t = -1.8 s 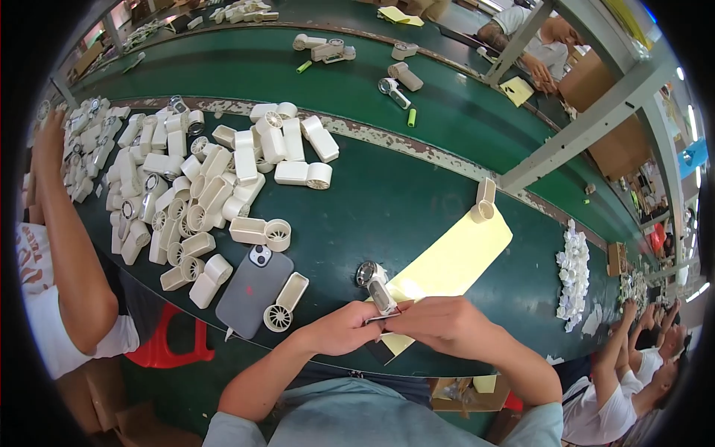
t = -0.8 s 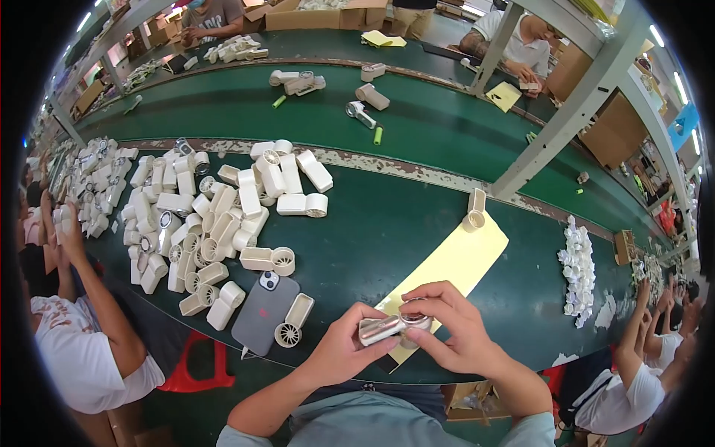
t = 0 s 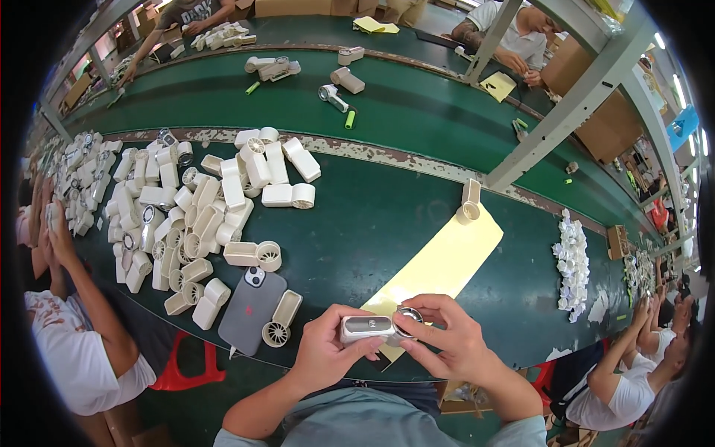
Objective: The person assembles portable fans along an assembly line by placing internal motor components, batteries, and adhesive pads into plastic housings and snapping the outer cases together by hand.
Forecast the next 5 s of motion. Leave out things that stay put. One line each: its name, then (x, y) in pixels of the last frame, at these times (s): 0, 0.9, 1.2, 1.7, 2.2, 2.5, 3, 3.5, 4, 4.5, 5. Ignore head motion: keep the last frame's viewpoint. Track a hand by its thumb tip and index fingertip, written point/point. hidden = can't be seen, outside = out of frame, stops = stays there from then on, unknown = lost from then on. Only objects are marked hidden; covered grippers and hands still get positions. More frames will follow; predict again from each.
white fan housing: (378, 334) (382, 325) (386, 336) (388, 332) (379, 303) (373, 323) (371, 316) (390, 326) (380, 309) (365, 313) (360, 320)
chrome fan motor assembly with battery: (381, 324) (381, 342) (380, 332) (379, 316) (378, 301) (363, 321) (358, 303) (384, 299) (399, 320) (398, 324) (395, 326)
chrome fan motor assembly with battery: (333, 98) (333, 98) (333, 98) (333, 98) (333, 98) (333, 98) (283, 87) (452, 257) (452, 329) (452, 318) (454, 308)
left hand: (380, 340)/(372, 321) (395, 344)/(379, 307) (405, 350)/(386, 317) (402, 350)/(391, 314) (363, 315)/(372, 318) (332, 328)/(362, 332) (332, 312)/(361, 297) (357, 309)/(384, 326) (389, 322)/(399, 300) (384, 328)/(393, 300) (394, 347)/(391, 326)
right hand: (405, 342)/(397, 317) (414, 297)/(393, 300) (422, 293)/(397, 311) (428, 292)/(400, 310) (396, 204)/(382, 234) (299, 120)/(299, 107) (313, 94)/(319, 89) (469, 254)/(469, 248) (434, 309)/(408, 288) (413, 322)/(403, 306) (412, 322)/(408, 313)

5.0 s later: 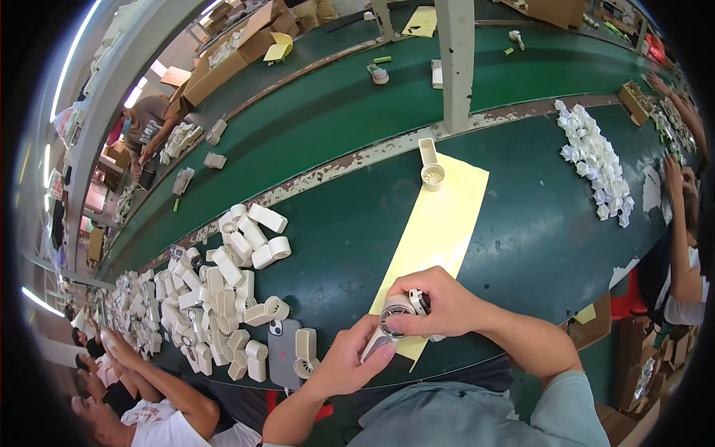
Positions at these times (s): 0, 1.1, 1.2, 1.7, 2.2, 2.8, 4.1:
white fan housing: (387, 325) (306, 152) stops
chrome fan motor assembly with battery: (420, 303) (405, 277) (408, 277) (415, 268) (421, 260) (453, 252) (406, 332)
white fan housing: (268, 218) (275, 218) (278, 217) (292, 207) (392, 329) (400, 304) (382, 306)
yellow adhesive backing sheet: (436, 237) (436, 237) (436, 237) (436, 237) (436, 237) (427, 287) (385, 306)
left hand: (396, 351)/(395, 329) (275, 207)/(266, 200) (275, 203)/(256, 205) (299, 212)/(277, 179) (402, 342)/(386, 316) (411, 315)/(390, 297) (360, 307)/(391, 293)
right hand: (392, 326)/(394, 316) (407, 264)/(400, 254) (405, 270)/(399, 258) (419, 285)/(402, 246) (422, 282)/(426, 260) (446, 286)/(446, 246) (403, 326)/(384, 315)

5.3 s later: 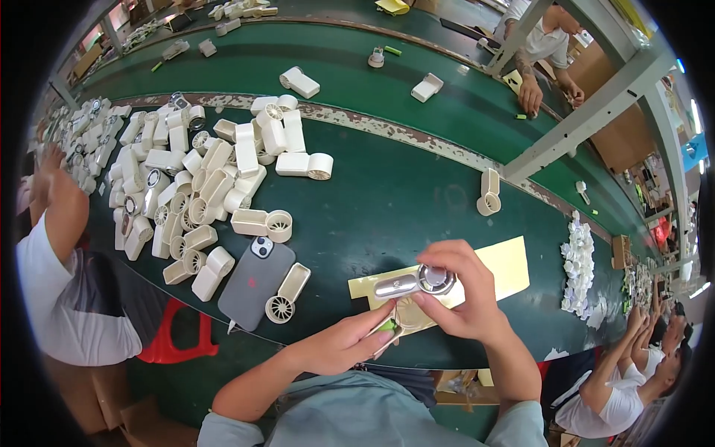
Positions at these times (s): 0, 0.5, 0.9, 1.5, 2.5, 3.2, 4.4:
chrome fan motor assembly with battery: (413, 283) (352, 240) (357, 239) (359, 236) (373, 268) (373, 268) (396, 298)
white fan housing: (393, 327) (362, 263) (366, 265) (368, 266) (407, 289) (389, 295) (422, 336)
small black adhesive pad: hidden hidden hidden hidden (434, 303) (388, 303) hidden
left hand: (392, 333)/(407, 300) (361, 270)/(369, 253) (366, 274)/(372, 257) (368, 271)/(373, 251) (393, 303)/(402, 266) (380, 313)/(405, 276) (400, 340)/(426, 320)
right hand: (419, 295)/(425, 260) (378, 312)/(381, 299) (369, 314)/(372, 291) (372, 336)/(375, 325) (442, 310)/(446, 296) (406, 308)/(400, 298) (414, 296)/(389, 283)

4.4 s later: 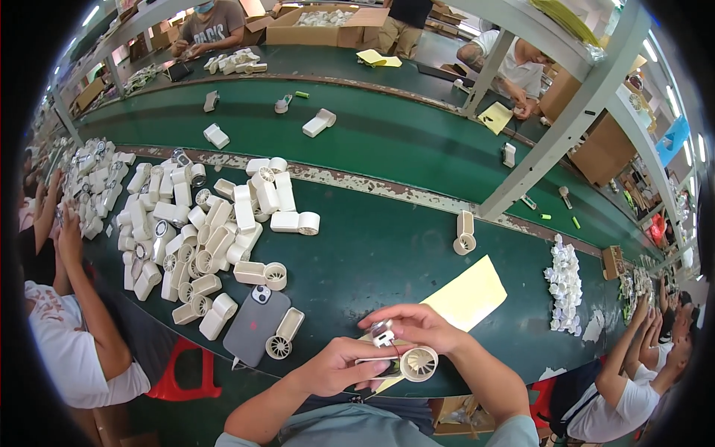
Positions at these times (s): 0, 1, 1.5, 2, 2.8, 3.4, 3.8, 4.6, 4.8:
chrome fan motor assembly with battery: (382, 333) (383, 334) (380, 334) (386, 332) hidden hidden (393, 344) hidden hidden
white fan housing: (402, 362) (373, 338) (372, 338) (352, 338) (379, 343) (394, 336) (399, 339) (414, 342) (408, 340)
left hand: (382, 366)/(406, 349) (382, 351)/(379, 338) (379, 349)/(377, 332) (385, 349)/(383, 325) (405, 367)/(393, 343) (398, 366)/(393, 344) (383, 328)/(399, 372) (406, 375)/(407, 348) (410, 381)/(406, 342)
right hand: (394, 329)/(372, 319) (409, 344)/(396, 330) (405, 345)/(394, 330) (408, 344)/(399, 332) (414, 317)/(404, 332) (424, 324)/(404, 327) (429, 351)/(411, 337) (442, 340)/(421, 345) (446, 337)/(425, 342)

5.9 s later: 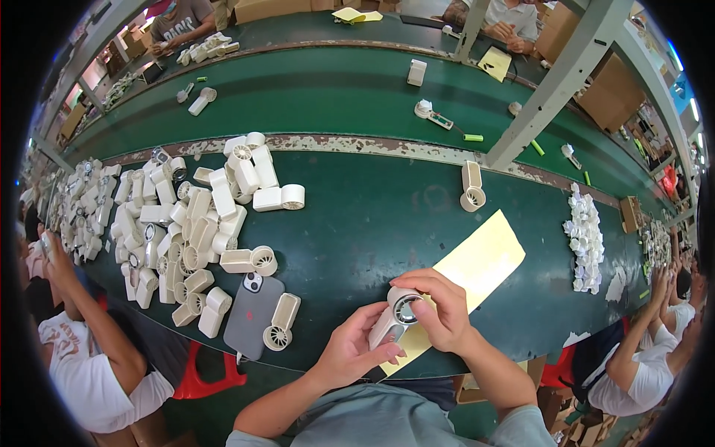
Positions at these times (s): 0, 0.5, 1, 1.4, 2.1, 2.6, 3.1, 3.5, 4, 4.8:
chrome fan motor assembly with battery: (399, 318) (345, 121) (345, 121) hidden hidden hidden hidden hidden hidden hidden
white fan housing: (388, 318) (295, 86) stops
white fan housing: (278, 198) (278, 198) (283, 198) (306, 237) (373, 347) (377, 331) (377, 332) (353, 283) (366, 282) (374, 282)
chrome fan motor assembly with battery: (432, 114) (432, 114) (401, 106) (432, 81) (403, 327) (425, 304) (413, 298) (330, 245) (324, 250) (343, 251)
yellow adhesive backing sheet: (464, 274) (439, 301) stops
left hand: (399, 347)/(397, 305) (390, 354)/(408, 329) (308, 233)/(307, 195) (326, 243)/(303, 221) (356, 316)/(394, 299) (369, 336)/(379, 294) (377, 334)/(389, 307) (350, 281)/(368, 273) (365, 286)/(377, 283) (369, 286)/(373, 258)
right hand: (423, 298)/(405, 284) (377, 161)/(374, 164) (400, 121)/(406, 100) (415, 139)/(422, 110) (426, 332)/(418, 296) (458, 312)/(451, 283) (442, 301)/(437, 266) (373, 342)/(376, 328) (381, 353)/(380, 341) (427, 323)/(422, 314)

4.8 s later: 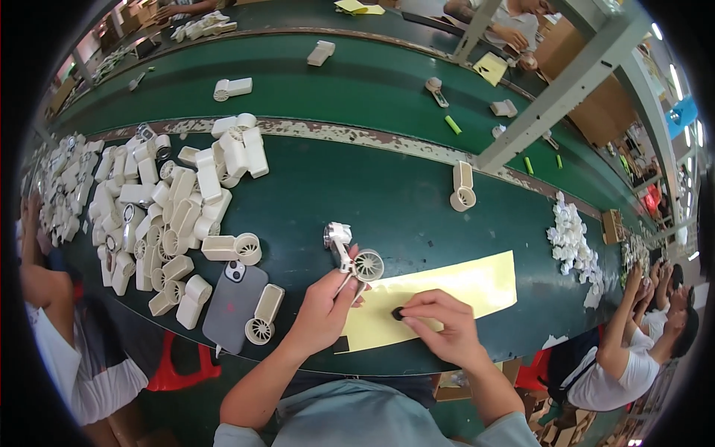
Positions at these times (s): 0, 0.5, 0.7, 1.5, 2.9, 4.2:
white fan housing: (357, 276) (374, 311) (360, 320) (370, 312) (367, 339) (393, 337)
chrome fan motor assembly with battery: (338, 244) (355, 281) (351, 284) (355, 284) (376, 325) hidden
small black adhesive pad: (398, 313) (378, 325) (359, 334) hidden hidden hidden
left hand: (353, 280)/(357, 251) (358, 334)/(381, 292) (352, 339)/(381, 296) (364, 329)/(383, 301) (372, 348)/(374, 320) (400, 359)/(392, 318)
right hand: (411, 320)/(407, 311) (394, 327)/(399, 322) (381, 335)/(377, 330) (377, 334)/(374, 327) (405, 341)/(385, 318) (427, 299)/(407, 306)

